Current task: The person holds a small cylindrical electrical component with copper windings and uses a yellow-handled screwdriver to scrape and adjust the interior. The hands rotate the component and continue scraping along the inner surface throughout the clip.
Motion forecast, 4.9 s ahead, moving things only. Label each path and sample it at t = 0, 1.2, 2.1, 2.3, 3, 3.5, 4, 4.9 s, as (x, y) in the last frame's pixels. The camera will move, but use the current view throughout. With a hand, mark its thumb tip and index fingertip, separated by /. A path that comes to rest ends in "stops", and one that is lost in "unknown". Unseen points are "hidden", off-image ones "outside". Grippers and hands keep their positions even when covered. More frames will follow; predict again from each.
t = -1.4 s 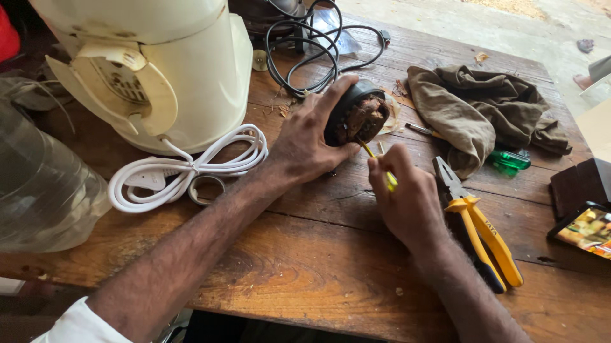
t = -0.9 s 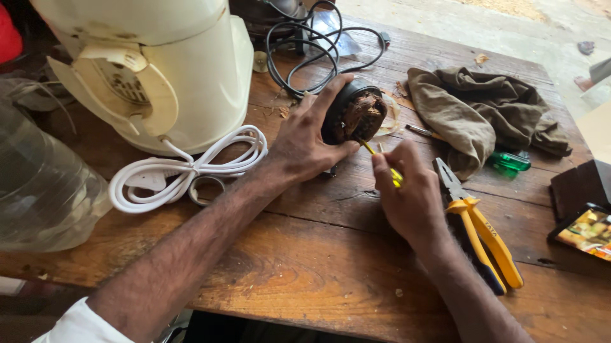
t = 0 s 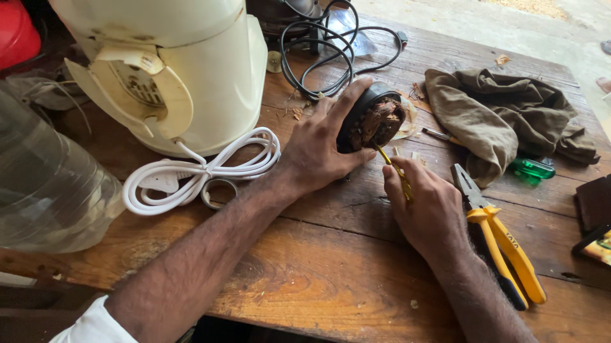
black cylindrical motor stator with copper windings: (372, 117) (369, 119) (367, 116) (365, 115) (371, 130) (368, 131) (369, 143) (375, 148)
yellow-handled screwdriver: (397, 173) (393, 172) (389, 166) (387, 166) (387, 308) (359, 248) (423, 205) (406, 203)
left hand: (377, 155)/(366, 78) (373, 155)/(366, 80) (370, 154)/(364, 80) (369, 155)/(360, 80) (367, 163)/(370, 95) (362, 163)/(364, 97) (369, 173)/(376, 109) (375, 183)/(372, 113)
right hand: (387, 171)/(394, 160) (389, 171)/(392, 163) (389, 167)/(387, 162) (390, 165)/(383, 164) (373, 290)/(389, 256) (378, 316)/(393, 282) (412, 189)/(420, 179) (395, 203)/(401, 190)

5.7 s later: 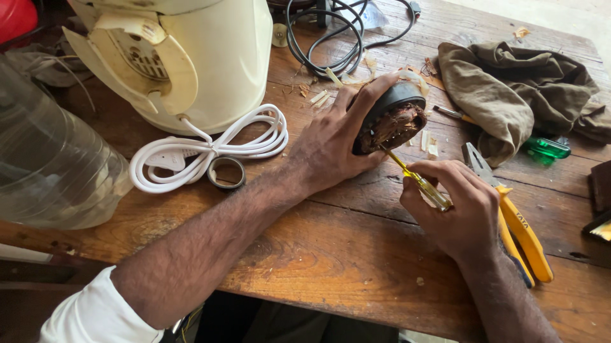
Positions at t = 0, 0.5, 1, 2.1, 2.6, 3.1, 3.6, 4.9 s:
black cylindrical motor stator with copper windings: (391, 118) (391, 117) (390, 118) (386, 115) (386, 109) (385, 105) (382, 102) (387, 114)
yellow-handled screwdriver: (419, 181) (415, 179) (416, 180) (410, 175) (406, 171) (404, 173) (399, 170) hidden
left hand: (387, 155)/(390, 79) (387, 156)/(391, 79) (389, 159)/(391, 79) (381, 156)/(386, 74) (381, 152)/(386, 73) (378, 147)/(383, 66) (379, 146)/(379, 61) (380, 154)/(385, 73)
right hand: (407, 183)/(414, 167) (404, 185)/(410, 169) (406, 188)/(411, 171) (397, 182)/(401, 168) (392, 175)/(399, 167) (395, 179)/(399, 162) (392, 177)/(397, 160) outside

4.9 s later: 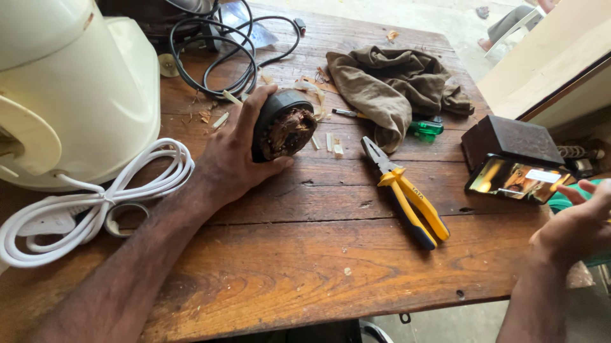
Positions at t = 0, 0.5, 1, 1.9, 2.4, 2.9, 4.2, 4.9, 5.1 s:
yellow-handled screwdriver: hidden (601, 193) (566, 177) (340, 174) (393, 160) (322, 187) (308, 181) (299, 172) (312, 182)
left hand: (291, 162)/(270, 89) (291, 163)/(272, 89) (292, 165)/(274, 90) (299, 163)/(282, 87) (269, 113)/(256, 72) (290, 169)/(274, 90) (293, 166)/(278, 87) stops
right hand: (608, 185)/(597, 177) (587, 177)/(594, 171) (564, 182)/(554, 169) (330, 165)/(341, 162) (382, 144)/(402, 147) (310, 187)/(319, 178) (302, 188)/(310, 184) (305, 193)/(305, 185) (302, 186)/(309, 183)

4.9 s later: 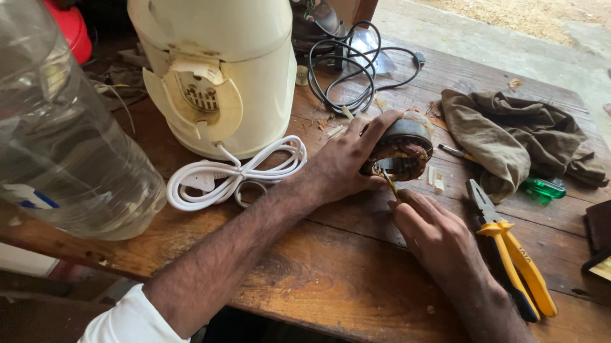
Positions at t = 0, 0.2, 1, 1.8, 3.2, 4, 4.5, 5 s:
yellow-handled screwdriver: (395, 194) (404, 208) (411, 210) stops
right hand: (395, 216)/(398, 208) (393, 209)/(401, 207) (396, 212)/(403, 205) (396, 204)/(407, 202) stops

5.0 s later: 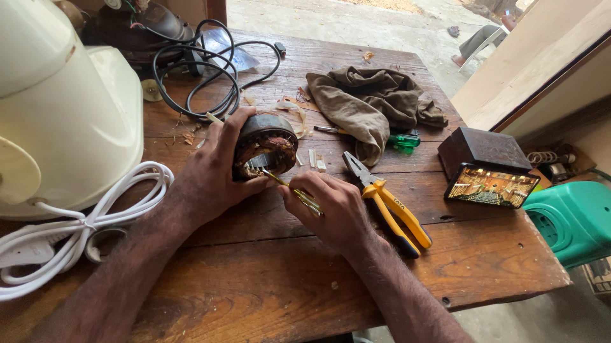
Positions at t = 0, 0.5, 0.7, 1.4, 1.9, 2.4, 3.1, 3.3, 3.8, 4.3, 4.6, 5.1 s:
yellow-handled screwdriver: (294, 192) (295, 193) (295, 194) hidden hidden (352, 238) (301, 198) (302, 196) (299, 195) (286, 187) (286, 187) (297, 197)
left hand: (274, 184)/(251, 109) (274, 184)/(252, 109) (273, 185)/(251, 109) (268, 186)/(247, 114) (277, 185)/(256, 117) (282, 186)/(257, 116) (284, 187)/(263, 116) stops
right hand: (283, 195)/(293, 190) (285, 196)/(295, 193) (289, 197)/(299, 193) (305, 240)/(308, 219) (300, 274)/(298, 255) (325, 247)/(320, 230) (295, 196)/(296, 182) (295, 195)/(296, 182) (292, 198)/(290, 183) stops

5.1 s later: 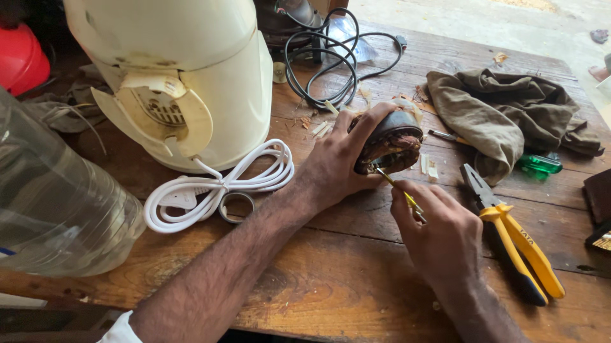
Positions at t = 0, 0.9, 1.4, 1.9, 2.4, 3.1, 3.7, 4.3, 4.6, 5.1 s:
yellow-handled screwdriver: (404, 195) (404, 192) (404, 193) (386, 180) (384, 180) (382, 179) (400, 191) (399, 194) (401, 194) (381, 179)
right hand: (396, 193)/(398, 179) (395, 193)/(396, 176) (394, 192)/(397, 176) (388, 197)/(389, 186) (387, 201)/(388, 189) (389, 204)/(387, 188) (394, 196)/(396, 178) (392, 195)/(396, 179) (391, 195)/(392, 178) (390, 202)/(384, 180)

